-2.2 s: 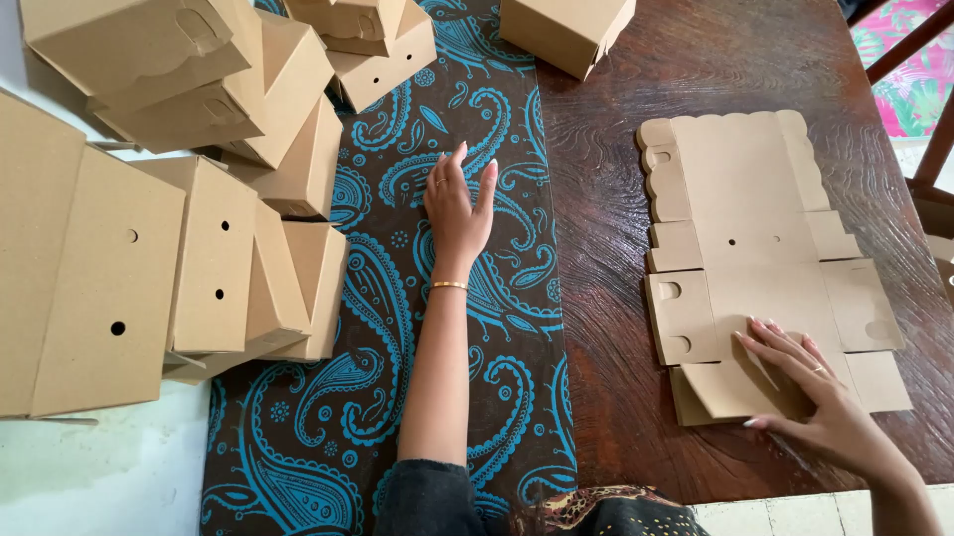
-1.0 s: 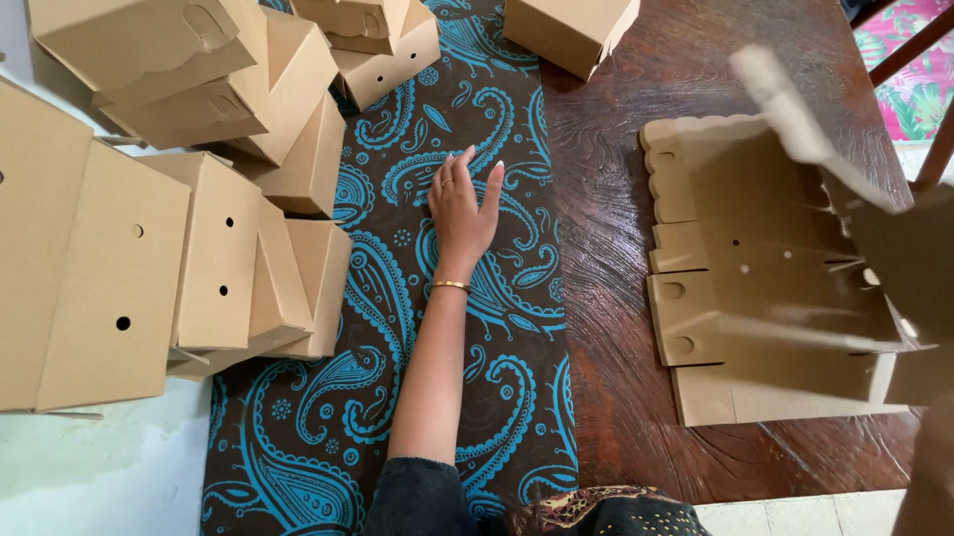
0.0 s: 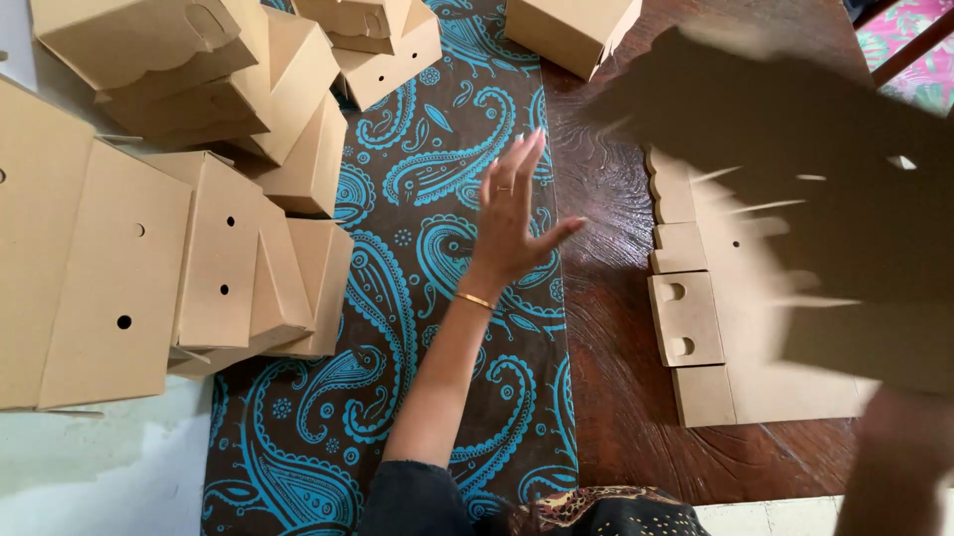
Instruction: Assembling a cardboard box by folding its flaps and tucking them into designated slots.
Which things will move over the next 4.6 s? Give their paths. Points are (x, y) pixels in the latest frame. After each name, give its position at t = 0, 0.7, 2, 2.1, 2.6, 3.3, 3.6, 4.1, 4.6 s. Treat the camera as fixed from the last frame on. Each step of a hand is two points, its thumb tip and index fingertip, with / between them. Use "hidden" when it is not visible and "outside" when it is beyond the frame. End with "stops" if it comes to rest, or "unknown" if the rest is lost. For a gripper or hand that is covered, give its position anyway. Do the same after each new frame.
flat die-cut cardboard box blank: (704, 223) (568, 214) (539, 210) (536, 210) (536, 210) (537, 219) (536, 245) (529, 240) (529, 240)
left hand: (580, 221)/(539, 141) (581, 331)/(572, 240) (477, 293)/(470, 262) (476, 289)/(459, 248) (499, 312)/(476, 266) (454, 282)/(453, 262) (451, 275)/(432, 259) (513, 319)/(499, 262) (512, 324)/(494, 271)

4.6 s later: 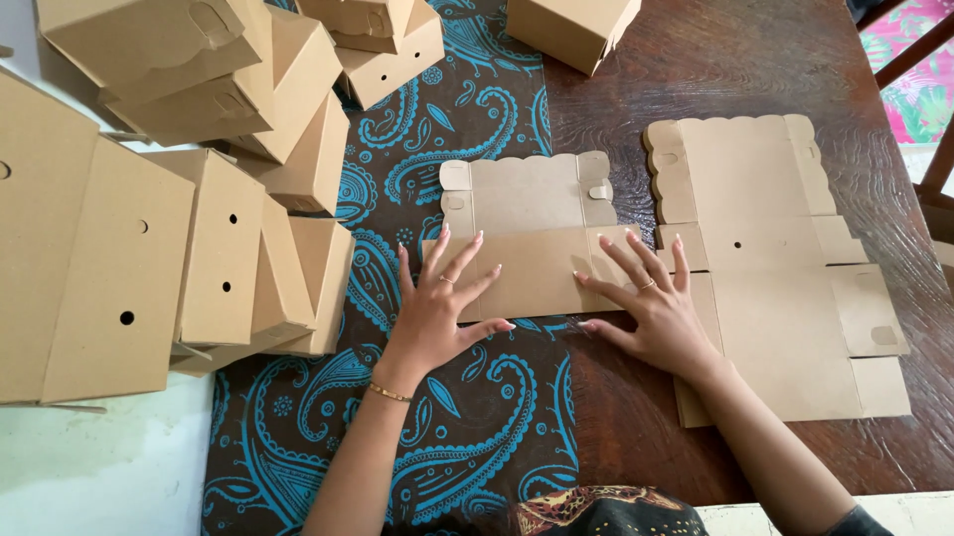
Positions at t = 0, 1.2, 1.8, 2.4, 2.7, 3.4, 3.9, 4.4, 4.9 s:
flat die-cut cardboard box blank: (531, 241) (530, 242) (530, 242) (530, 242) (529, 242) (539, 265) (544, 262) (531, 264) (531, 264)
left hand: (513, 325)/(496, 273) (489, 295)/(472, 275) (501, 307)/(471, 274) (490, 329)/(466, 245) (440, 304)/(459, 255) (433, 271)/(425, 284) (471, 287)/(442, 250) (473, 290)/(462, 233) (520, 347)/(496, 256)
right hand: (582, 323)/(584, 284) (589, 312)/(598, 270) (586, 315)/(597, 273) (629, 309)/(620, 262) (632, 288)/(624, 267) (624, 292)/(646, 274) (625, 275)/(644, 248) (606, 293)/(602, 263) (581, 334)/(587, 262)

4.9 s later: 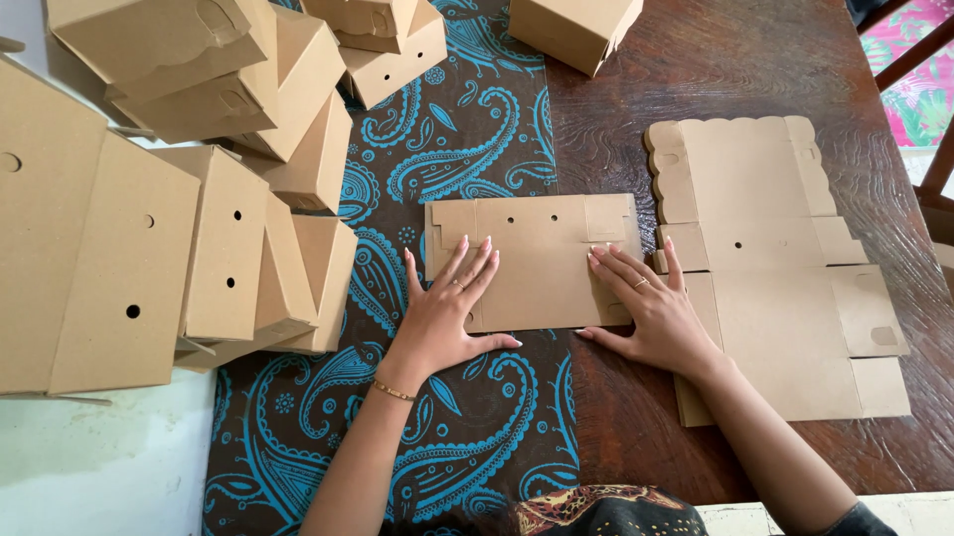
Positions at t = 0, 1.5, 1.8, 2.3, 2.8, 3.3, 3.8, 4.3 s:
flat die-cut cardboard box blank: (534, 262) (539, 283) (529, 288) (539, 253) (529, 186) stops
left hand: (522, 344)/(498, 254) (477, 293)/(477, 296) (455, 273)/(438, 271) (526, 366)/(518, 301) (483, 289)/(495, 292) (449, 286)/(476, 283) (440, 283)/(458, 283) (475, 286)/(506, 265)
right hand: (583, 333)/(589, 261) (628, 291)/(633, 272) (611, 291)/(629, 279) (636, 277)/(653, 258) (629, 286)/(616, 286) (634, 284)/(613, 275) (635, 301)/(613, 295) (610, 292)/(658, 237)

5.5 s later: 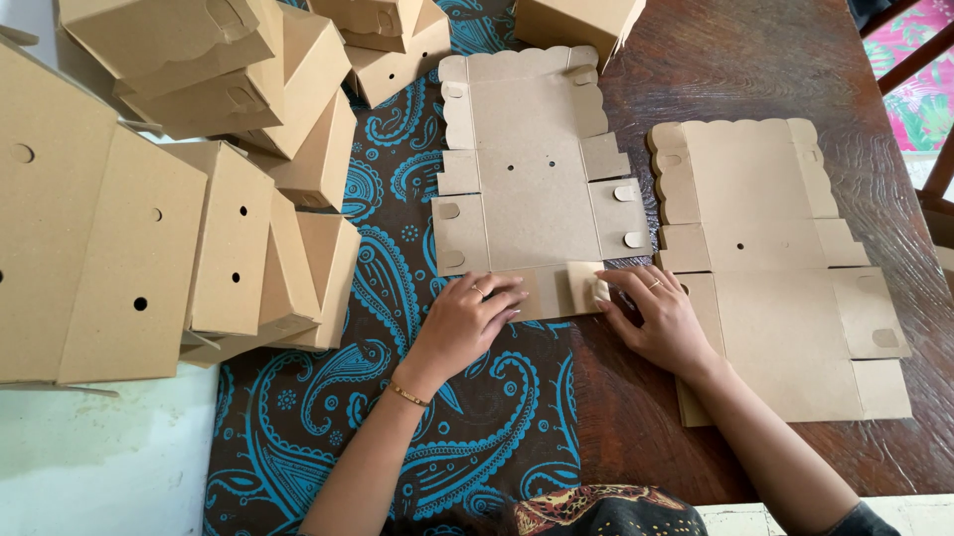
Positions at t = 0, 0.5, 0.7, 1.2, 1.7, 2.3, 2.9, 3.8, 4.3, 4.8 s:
flat die-cut cardboard box blank: (534, 186) (536, 194) (538, 199) (538, 199) (537, 199) (537, 203) stops
left hand: (514, 311)/(520, 299) (507, 321)/(510, 289) (507, 324)/(507, 296) (508, 314)/(464, 236) (509, 315)/(468, 230) (509, 319)/(485, 232) (514, 321)/(520, 288) (526, 356)/(519, 288) (528, 348)/(521, 289) (519, 322)/(513, 310)
right hand: (599, 302)/(598, 283) (595, 309)/(596, 300) (589, 318)/(592, 310) (588, 313)/(615, 243) (584, 316)/(624, 235) (589, 325)/(606, 245) (585, 317)/(573, 287) (576, 351)/(575, 288) (576, 343)/(575, 291) (597, 321)/(594, 313)

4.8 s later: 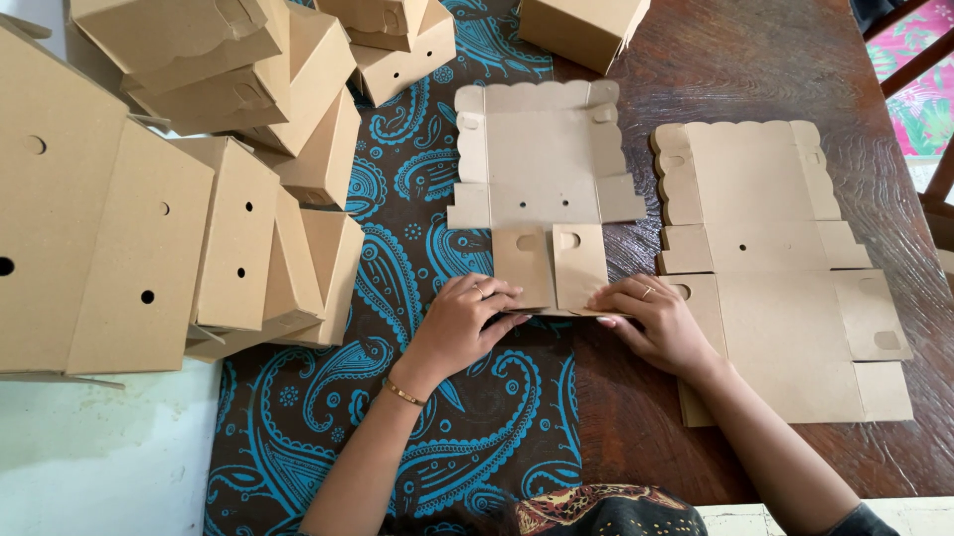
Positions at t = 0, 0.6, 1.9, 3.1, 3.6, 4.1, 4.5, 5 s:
flat die-cut cardboard box blank: (544, 208) (550, 223) (550, 224) (549, 227) (549, 230) stops
left hand: (522, 320)/(517, 309) (518, 312)/(503, 268) (530, 327)/(532, 307) (529, 323)/(528, 307) (529, 329)/(526, 313) (538, 332)/(538, 313) stops
right hand: (601, 320)/(597, 311) (599, 300)/(601, 276) (577, 328)/(576, 304) (579, 327)/(580, 309) (578, 328)/(582, 316) (575, 331)/(573, 311) stops

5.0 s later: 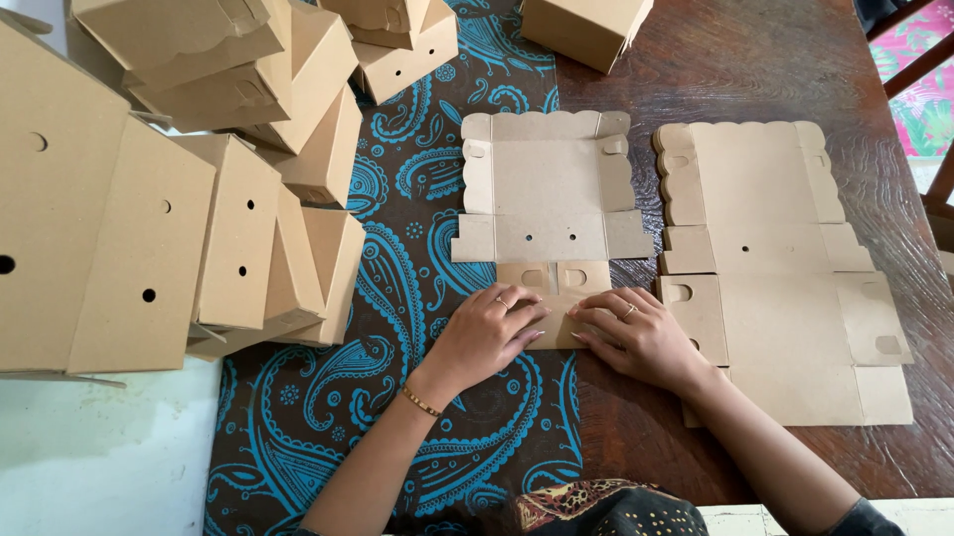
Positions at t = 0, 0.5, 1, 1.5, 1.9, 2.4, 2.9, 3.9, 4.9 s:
left hand: (539, 332)/(535, 317) (539, 333)/(535, 317) (539, 332)/(536, 316) (539, 331)/(538, 313) (540, 328)/(537, 312) (540, 327)/(537, 313) (538, 328)/(536, 312) (543, 346)/(533, 313) (551, 341)/(547, 298)
right hand: (577, 331)/(575, 318) (577, 330)/(576, 318) (578, 330)/(575, 317) (577, 329)/(577, 316) (578, 326)/(581, 316) (576, 325)/(576, 313) (577, 326)/(576, 313) (576, 329)/(574, 314) (600, 326)/(571, 298)

